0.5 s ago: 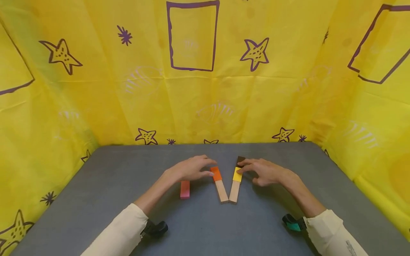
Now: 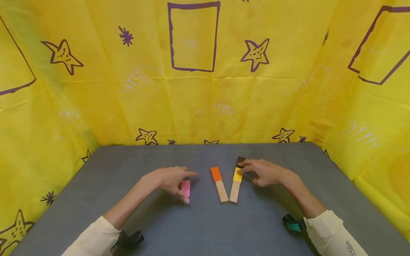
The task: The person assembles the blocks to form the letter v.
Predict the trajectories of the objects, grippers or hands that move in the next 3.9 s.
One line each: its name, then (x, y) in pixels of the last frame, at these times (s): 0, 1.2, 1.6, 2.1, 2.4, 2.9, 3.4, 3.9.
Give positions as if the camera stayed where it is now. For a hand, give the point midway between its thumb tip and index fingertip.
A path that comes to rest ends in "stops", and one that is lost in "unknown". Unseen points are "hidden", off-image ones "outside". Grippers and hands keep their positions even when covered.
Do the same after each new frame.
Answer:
pink wooden block: (186, 188) (195, 172) (203, 162) (211, 159) stops
left hand: (191, 190) (195, 175) (204, 166) (212, 162) (213, 161) (212, 160) (213, 163) (212, 163)

